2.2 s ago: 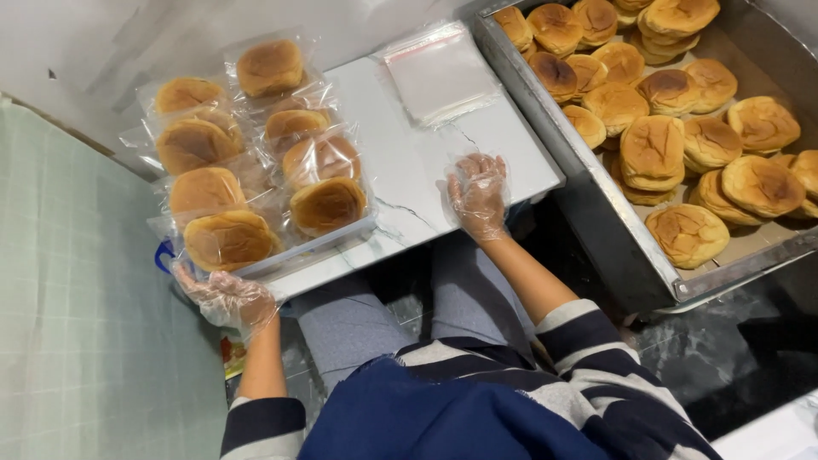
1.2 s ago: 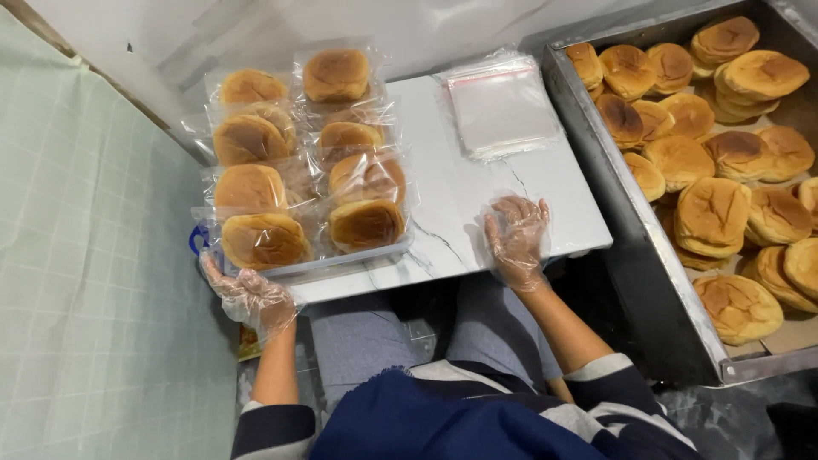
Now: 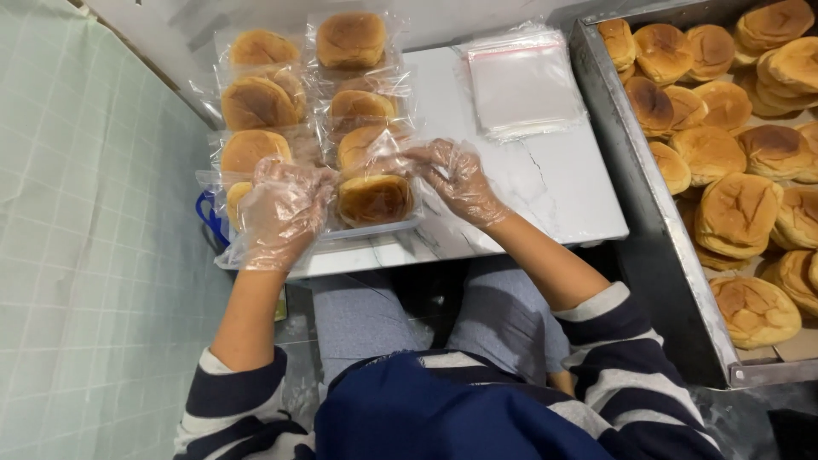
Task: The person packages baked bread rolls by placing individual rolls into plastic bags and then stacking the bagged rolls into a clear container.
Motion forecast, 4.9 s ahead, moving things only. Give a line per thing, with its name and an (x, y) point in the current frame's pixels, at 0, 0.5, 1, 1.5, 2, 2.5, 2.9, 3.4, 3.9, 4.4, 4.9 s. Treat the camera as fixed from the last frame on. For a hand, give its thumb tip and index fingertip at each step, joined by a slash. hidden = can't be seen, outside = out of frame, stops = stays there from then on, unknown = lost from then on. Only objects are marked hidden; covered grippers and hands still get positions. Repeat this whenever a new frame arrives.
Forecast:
left hand: (332, 187)/(328, 182) (319, 191)/(309, 190) (293, 191)/(284, 192) (314, 184)/(304, 190) (323, 174)/(313, 158) (356, 192)/(343, 174) (367, 184)/(345, 163) (486, 234)/(498, 216) (539, 208)/(548, 181) (531, 192)/(544, 158) (525, 178)/(534, 148)
right hand: (415, 160)/(408, 144) (419, 173)/(414, 175) (421, 167)/(420, 171) (425, 180)/(420, 176) (409, 166)/(400, 169) (426, 147)/(426, 122) (437, 131)/(425, 122) (518, 193)/(521, 184) (533, 190)/(537, 180) (538, 184)/(542, 177) (552, 135)/(557, 126)

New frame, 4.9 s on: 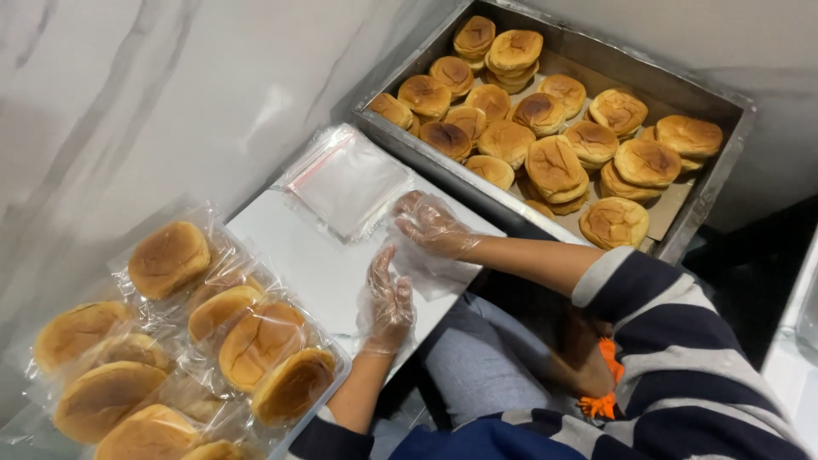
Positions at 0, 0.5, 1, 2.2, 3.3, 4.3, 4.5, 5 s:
left hand: (405, 276)/(393, 246) (404, 263)/(393, 232) (406, 246)/(393, 215) (409, 278)/(400, 242) stops
right hand: (398, 220)/(397, 210) (445, 174)/(484, 179) (453, 175)/(481, 183) (382, 201)/(379, 193) (377, 193)/(376, 192) (371, 222)/(368, 212) stops

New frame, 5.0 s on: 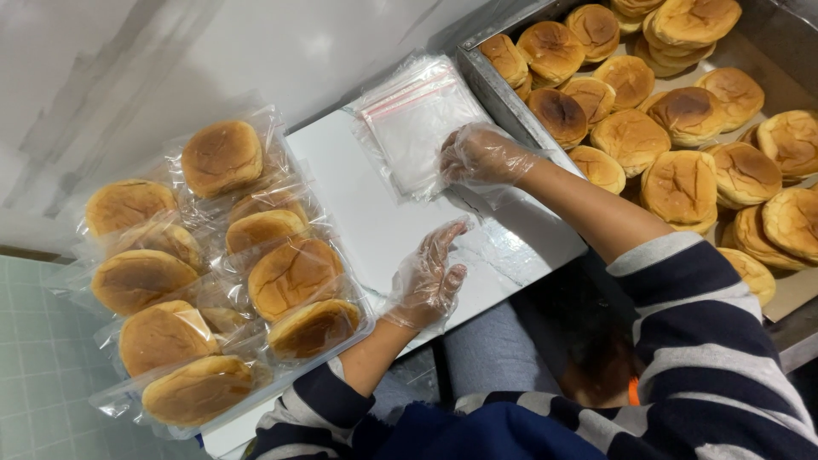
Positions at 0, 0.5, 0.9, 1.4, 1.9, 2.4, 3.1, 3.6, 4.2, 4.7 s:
clear plastic bag with red strip: (421, 129) (421, 129) (421, 129) (421, 129) (420, 130) (438, 134) (479, 201) (472, 162) stops
left hand: (466, 267)/(466, 222) (466, 267)/(466, 222) (465, 267)/(465, 223) (466, 267)/(465, 223) (467, 268)/(466, 223) (462, 265)/(462, 223) (432, 174)/(432, 157) (426, 180)/(411, 146) (431, 180)/(418, 150) (434, 179)/(422, 150)
right hand: (445, 180)/(441, 172) (444, 180)/(440, 171) (445, 181)/(441, 173) (445, 179)/(441, 171) (444, 173)/(445, 168) (489, 86)/(504, 109) (482, 217)/(485, 218) (539, 129)/(531, 111) (536, 140)/(530, 110) (528, 148)/(533, 107)

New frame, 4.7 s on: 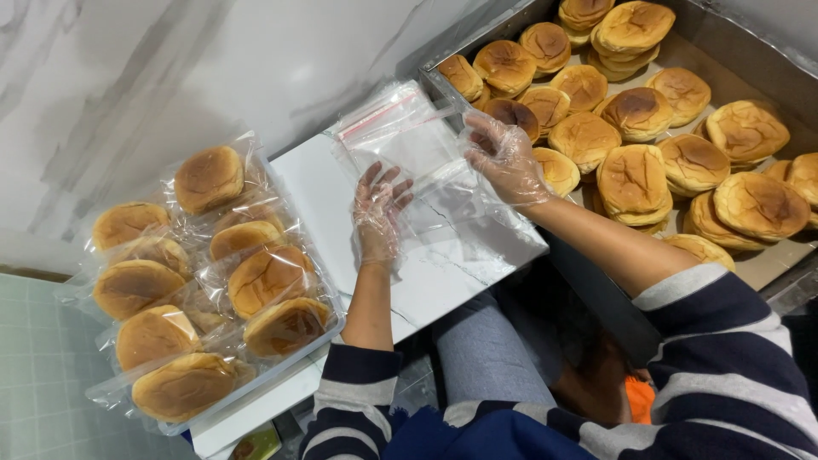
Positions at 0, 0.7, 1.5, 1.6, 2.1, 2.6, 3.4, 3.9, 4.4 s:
clear plastic bag with red strip: (432, 176) (437, 180) (438, 182) (438, 181) (450, 177) (506, 143) (557, 184) (580, 186) (579, 179)
left hand: (389, 187)/(376, 162) (389, 189)/(378, 162) (390, 189)/(380, 162) (389, 189)/(379, 162) (386, 183)/(382, 177) (357, 185)/(352, 186) (388, 192)/(368, 171) (417, 405)/(410, 390) (420, 321)/(393, 291)
right hand: (464, 152)/(465, 116) (469, 133)/(470, 145) (469, 143)/(471, 143) (468, 140)/(471, 140) (481, 131)/(480, 133) (524, 105)/(521, 112) (602, 158)/(599, 166) (657, 150)/(656, 158) (649, 152)/(648, 157)

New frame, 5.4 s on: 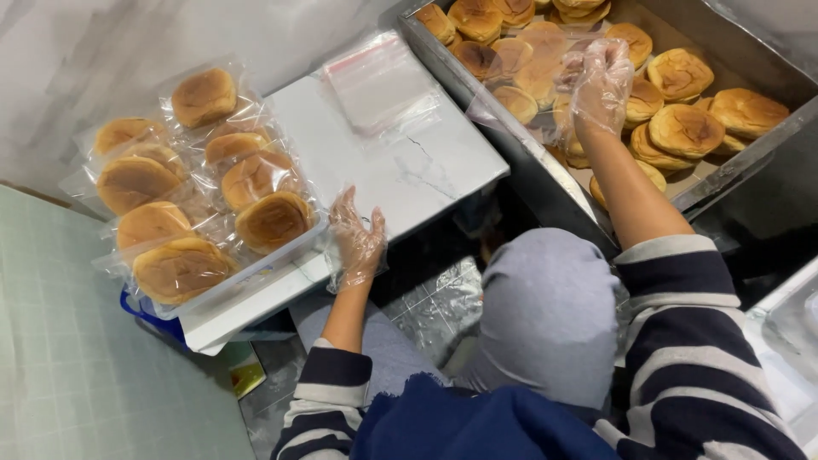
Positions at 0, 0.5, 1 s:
clear plastic bag with red strip: (527, 87) (525, 70) (510, 71)
right hand: (596, 46)/(590, 56) (576, 52)/(575, 46) (559, 42)/(565, 42)

